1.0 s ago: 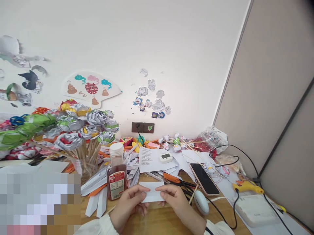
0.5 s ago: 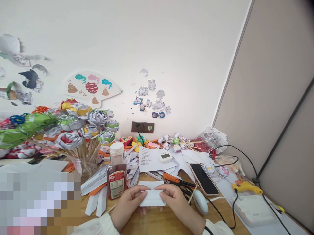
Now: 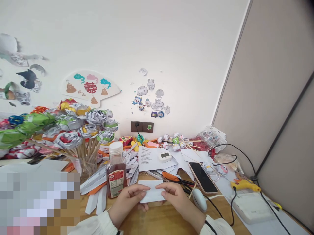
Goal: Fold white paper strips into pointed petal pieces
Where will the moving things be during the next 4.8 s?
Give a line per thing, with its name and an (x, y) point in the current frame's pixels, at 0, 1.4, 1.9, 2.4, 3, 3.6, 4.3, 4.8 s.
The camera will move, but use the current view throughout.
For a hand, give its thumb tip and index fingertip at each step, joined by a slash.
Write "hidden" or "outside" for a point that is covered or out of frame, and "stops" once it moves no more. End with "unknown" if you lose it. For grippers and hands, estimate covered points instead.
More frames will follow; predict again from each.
white folded paper strip: (153, 195) (153, 199) (153, 204) (153, 202) (153, 199) (153, 198) (152, 198) (150, 199)
left hand: (148, 193)/(150, 191) (153, 195)/(150, 201) (154, 198)/(150, 208) (153, 196)/(151, 207) (151, 192)/(149, 201) (150, 192)/(149, 200) (151, 197)/(152, 196) (149, 191)/(151, 196)
right hand: (160, 193)/(156, 189) (157, 195)/(155, 197) (155, 198)/(155, 201) (156, 197)/(157, 202) (159, 195)/(159, 200) (161, 193)/(160, 196) (157, 197)/(154, 195) (157, 199)/(154, 197)

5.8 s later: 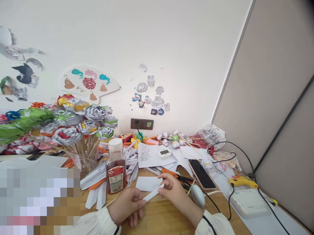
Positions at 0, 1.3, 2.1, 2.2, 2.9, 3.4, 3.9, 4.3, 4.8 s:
white folded paper strip: (153, 193) (150, 188) (149, 194) (149, 194) (145, 190) (136, 159) hidden hidden hidden
left hand: (152, 199)/(144, 206) (145, 182)/(141, 188) (147, 184)/(145, 198) (147, 184)/(145, 199) (139, 178)/(145, 198) (140, 177)/(145, 193) (139, 176)/(144, 193) (140, 178)/(144, 193) (144, 182)/(147, 188)
right hand: (158, 190)/(158, 179) (157, 191)/(156, 187) (154, 196)/(153, 196) (154, 196)/(153, 196) (150, 193)/(153, 202) (138, 164)/(139, 167) (144, 188)/(145, 184) (152, 186)/(150, 191) (153, 180)/(151, 184)

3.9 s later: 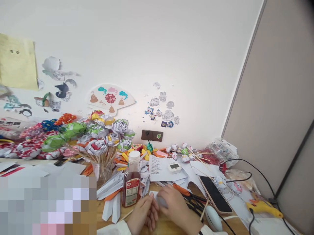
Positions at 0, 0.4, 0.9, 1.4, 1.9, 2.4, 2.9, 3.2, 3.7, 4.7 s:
white folded paper strip: (160, 200) (159, 199) (163, 193) (160, 206) (161, 210) (162, 213) (162, 215) (162, 215) (162, 216) (167, 205)
left hand: (154, 190)/(158, 208) (155, 192)/(158, 209) (159, 197)/(162, 203) (165, 202)/(167, 198) (165, 205)/(165, 206) (167, 208)/(165, 211) (167, 209)/(164, 213) (167, 209)/(163, 213) (169, 211)/(160, 218) (170, 213)/(162, 219)
right hand: (158, 203)/(158, 199) (165, 202)/(163, 207) (166, 195)/(165, 199) (163, 199)/(162, 196) (162, 197)/(161, 196) (165, 193)/(163, 199) (166, 194)/(165, 201) (166, 195)/(164, 201) (166, 195)/(166, 203) (161, 203)/(160, 201)

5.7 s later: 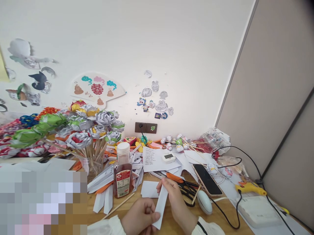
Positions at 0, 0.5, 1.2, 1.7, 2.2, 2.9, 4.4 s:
white folded paper strip: (161, 204) (159, 208) (154, 198) (153, 202) (156, 205) (154, 207) (154, 212)
left hand: (164, 212)/(156, 216) (162, 201)/(156, 217) (156, 192)/(153, 207) (157, 195)/(159, 205) unknown
right hand: (164, 176)/(160, 191) (161, 181)/(156, 192) (158, 184)/(152, 182) (156, 187)/(150, 187) (157, 185)/(153, 188) (154, 188)/(152, 190) (153, 192)/(153, 191)

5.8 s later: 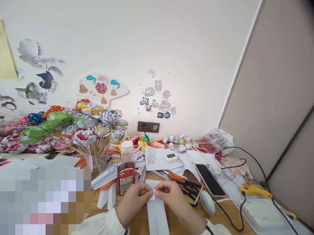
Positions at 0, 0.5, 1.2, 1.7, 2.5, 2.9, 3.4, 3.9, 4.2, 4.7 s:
white folded paper strip: (157, 213) (156, 214) (153, 215) (154, 213) (151, 208) (149, 196) (155, 179) (159, 180) stops
left hand: (156, 191)/(154, 197) (155, 191)/(153, 198) (157, 195)/(151, 203) (153, 191)/(148, 198) (153, 188)/(148, 197) (147, 177)/(144, 185) (151, 181)/(154, 185) (156, 195)/(160, 186) (158, 198)/(161, 189) (156, 198)/(155, 176)
right hand: (154, 192)/(154, 191) (155, 190)/(155, 192) (155, 191)/(154, 193) (157, 188)/(158, 196) (156, 190)/(157, 199) (160, 197)/(153, 193) (158, 189)/(157, 186) (160, 185)/(160, 183) (161, 184)/(161, 186) (160, 184)/(160, 186)

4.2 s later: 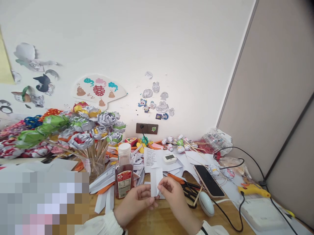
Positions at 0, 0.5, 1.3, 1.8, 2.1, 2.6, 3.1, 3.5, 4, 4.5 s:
left hand: (157, 200)/(160, 191) (154, 200)/(154, 179) (150, 196)/(152, 196) (152, 188)/(150, 193) (150, 188)/(150, 193) (151, 191)/(149, 189) (154, 190)/(148, 180) (158, 192)/(153, 204) stops
right hand: (159, 187)/(160, 188) (159, 186)/(159, 188) (157, 193)/(157, 190) (155, 192)/(156, 189) (155, 192)/(155, 190) (154, 193)/(154, 190) (154, 190)/(159, 176) (155, 188)/(156, 180) (153, 191)/(152, 187) (152, 192)/(152, 193)

